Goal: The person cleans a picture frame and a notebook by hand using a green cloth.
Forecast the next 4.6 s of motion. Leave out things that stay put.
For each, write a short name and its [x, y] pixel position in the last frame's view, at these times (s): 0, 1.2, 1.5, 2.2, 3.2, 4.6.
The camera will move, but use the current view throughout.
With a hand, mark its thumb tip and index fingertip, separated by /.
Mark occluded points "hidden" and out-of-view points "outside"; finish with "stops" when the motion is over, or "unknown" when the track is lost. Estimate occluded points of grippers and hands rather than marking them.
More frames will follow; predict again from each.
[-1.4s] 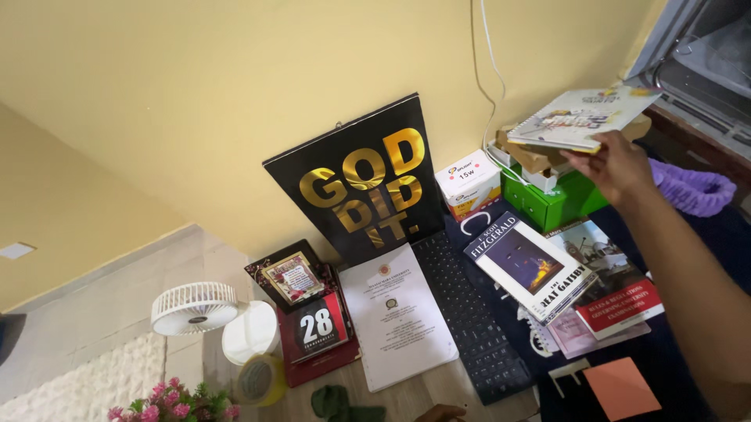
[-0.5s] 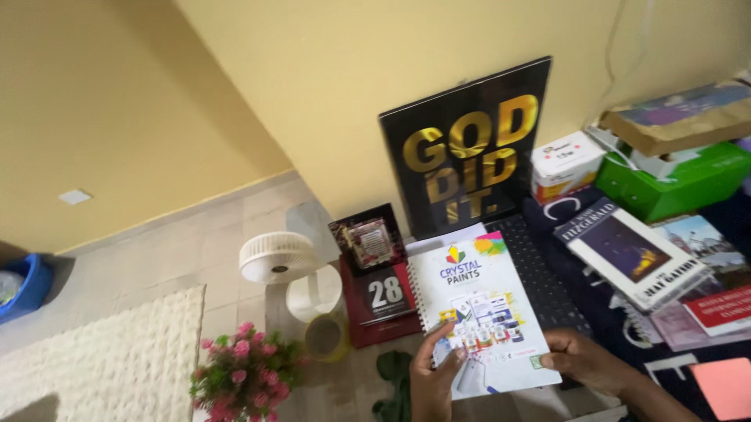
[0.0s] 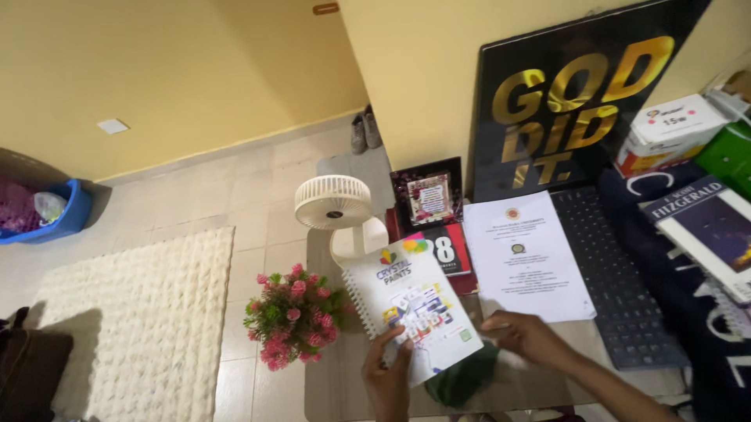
Crystal Paints spiral notebook: [413, 308] [504, 292] [538, 296] [548, 320] [528, 302] [528, 294]
green cloth: [465, 377] [527, 314] [583, 311] [548, 330] [527, 306] [529, 295]
left hand: [409, 344]/[401, 332] [484, 322]/[482, 308] [497, 320]/[495, 306] [522, 337]/[498, 310] [503, 328]/[471, 300] [506, 319]/[484, 297]
right hand: [490, 340]/[477, 325] [543, 337]/[534, 298] [562, 356]/[543, 299] outside outside outside

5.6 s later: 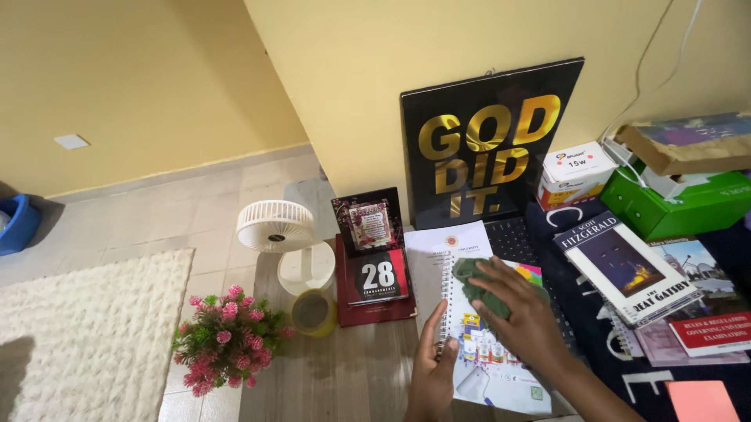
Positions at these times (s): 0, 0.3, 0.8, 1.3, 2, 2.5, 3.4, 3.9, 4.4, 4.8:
Crystal Paints spiral notebook: [499, 334] [469, 314] [501, 331] [429, 310] [466, 300] [456, 283] [492, 324] [477, 323] [461, 305] [454, 339]
green cloth: [483, 288] [487, 355] [508, 252] [481, 322] [446, 333] [509, 305] [489, 326] [502, 262] [534, 307] [563, 279]
left hand: [453, 336]/[441, 303] [415, 324]/[418, 297] [471, 340]/[461, 308] [404, 331]/[396, 310] [402, 319]/[423, 295] [403, 297]/[417, 275] [466, 330]/[442, 290] [451, 334]/[451, 310] [421, 333]/[413, 298] [426, 341]/[431, 327]
right hand: [474, 311]/[472, 286] [461, 395]/[439, 369] [498, 257]/[504, 236] [469, 325]/[470, 292] [459, 371]/[440, 336] [509, 333]/[495, 308] [466, 362]/[461, 322] [490, 265]/[504, 247] [509, 305]/[515, 286] [561, 260]/[560, 249]

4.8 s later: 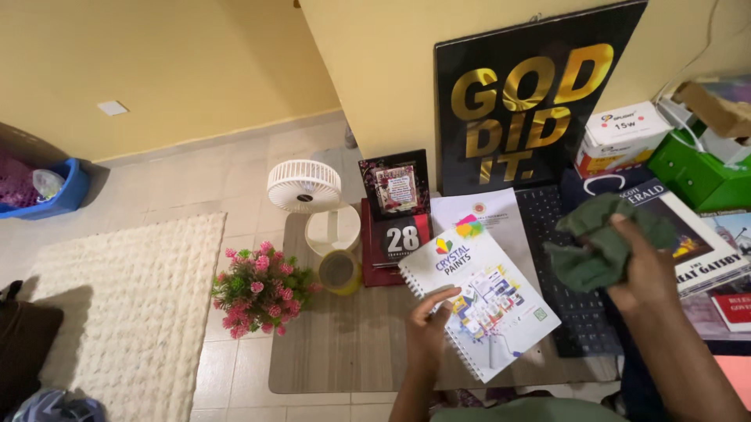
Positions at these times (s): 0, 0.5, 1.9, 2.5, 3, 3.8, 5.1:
Crystal Paints spiral notebook: [479, 299] [510, 309] [492, 286] [455, 274] [521, 301] [530, 320] [536, 347]
green cloth: [601, 243] [489, 274] [568, 273] [494, 314] [532, 232] [508, 253] [506, 289]
left hand: [450, 300]/[455, 287] [480, 306]/[474, 274] [465, 303]/[465, 324] [444, 270]/[460, 257] [520, 306]/[477, 244] [513, 317]/[483, 262] [509, 307]/[468, 257]
right hand: [600, 222]/[600, 212] [483, 301]/[470, 272] [550, 273]/[556, 251] [481, 334]/[471, 299] [520, 235]/[526, 204] [501, 278]/[486, 245] [489, 299]/[486, 280]

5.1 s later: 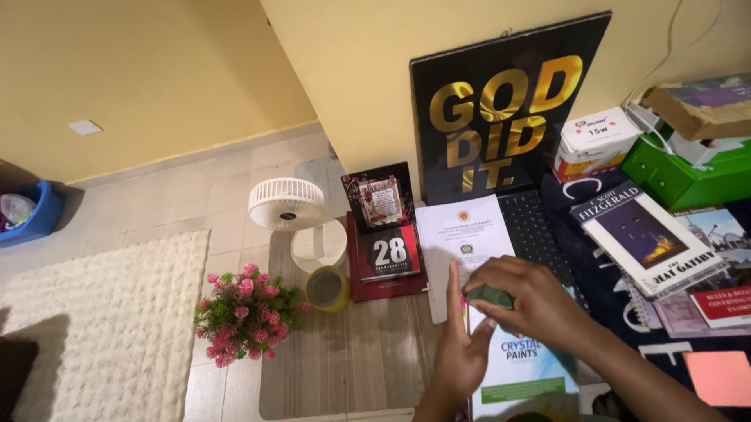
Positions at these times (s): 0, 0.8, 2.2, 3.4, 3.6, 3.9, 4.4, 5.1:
Crystal Paints spiral notebook: [522, 354] [523, 365] [486, 331] [509, 300] [511, 309] [463, 308] [456, 324] [402, 328]
green cloth: [490, 298] [489, 292] [500, 270] [559, 250] [568, 269] [550, 323] [486, 273] [432, 347]
left hand: [494, 316]/[452, 267] [496, 323]/[455, 281] [428, 307]/[391, 274] [488, 339]/[494, 334] [470, 334]/[475, 323] [434, 320]/[435, 297] [419, 324]/[424, 319] [400, 351]/[407, 323]
right hand: [474, 309]/[471, 289] [468, 291]/[473, 284] [491, 285]/[495, 247] [554, 274]/[552, 245] [561, 288]/[553, 257] [544, 361]/[536, 335] [469, 288]/[466, 269] [412, 330]/[417, 321]

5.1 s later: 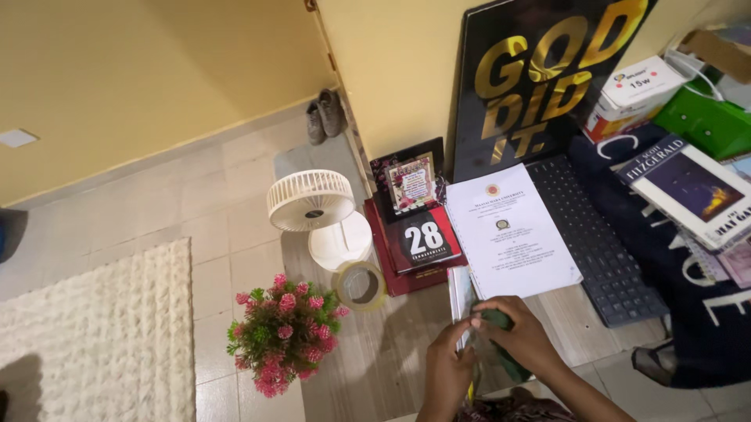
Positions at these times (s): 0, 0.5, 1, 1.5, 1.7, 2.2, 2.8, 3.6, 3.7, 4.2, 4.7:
Crystal Paints spiral notebook: [465, 322] [481, 331] [504, 330] [509, 335] [516, 333] [517, 332] [506, 321] stops
green cloth: [502, 338] [501, 334] [523, 327] [538, 323] [560, 316] [524, 271] [531, 290] [505, 306] [507, 296] [469, 338] [533, 322]
left hand: [470, 349]/[472, 316] [496, 365]/[496, 366] [509, 351]/[497, 362] [487, 365]/[499, 352] [483, 356]/[489, 332] [466, 357]/[463, 324] [462, 358]/[451, 323] [461, 353]/[453, 320] [460, 355]/[452, 323] [465, 345]/[448, 318] [457, 342]/[449, 315]
right hand: [476, 323]/[477, 312] [475, 318]/[483, 308] [503, 316]/[509, 306] [523, 312]/[525, 301] [545, 308]/[545, 297] [527, 292]/[525, 259] [548, 312]/[534, 280] [520, 328]/[493, 305] [522, 317]/[500, 293] [485, 351]/[464, 319] [541, 328]/[534, 294]

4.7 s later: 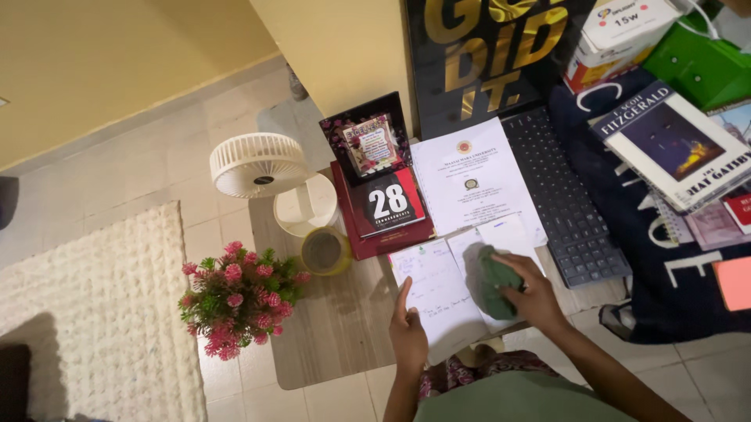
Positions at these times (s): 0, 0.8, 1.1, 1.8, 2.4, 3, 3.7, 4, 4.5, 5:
green cloth: [498, 282] [553, 244] [584, 227] [589, 233] stops
left hand: [413, 305]/[408, 279] [406, 305]/[409, 277] [401, 310]/[403, 285] [401, 315]/[405, 291] [402, 315]/[407, 291] [434, 302]/[412, 267] [409, 315]/[386, 279] [401, 321]/[381, 280] [405, 323]/[379, 280] [399, 327]/[377, 283]
right hand: [501, 290]/[495, 257] [549, 245]/[563, 231] [547, 246]/[558, 210] [469, 235]/[464, 236] [509, 269]/[515, 228] [477, 292]/[467, 271] [437, 365]/[427, 321] [428, 357]/[424, 308] [424, 357]/[418, 301] [421, 360]/[413, 304]

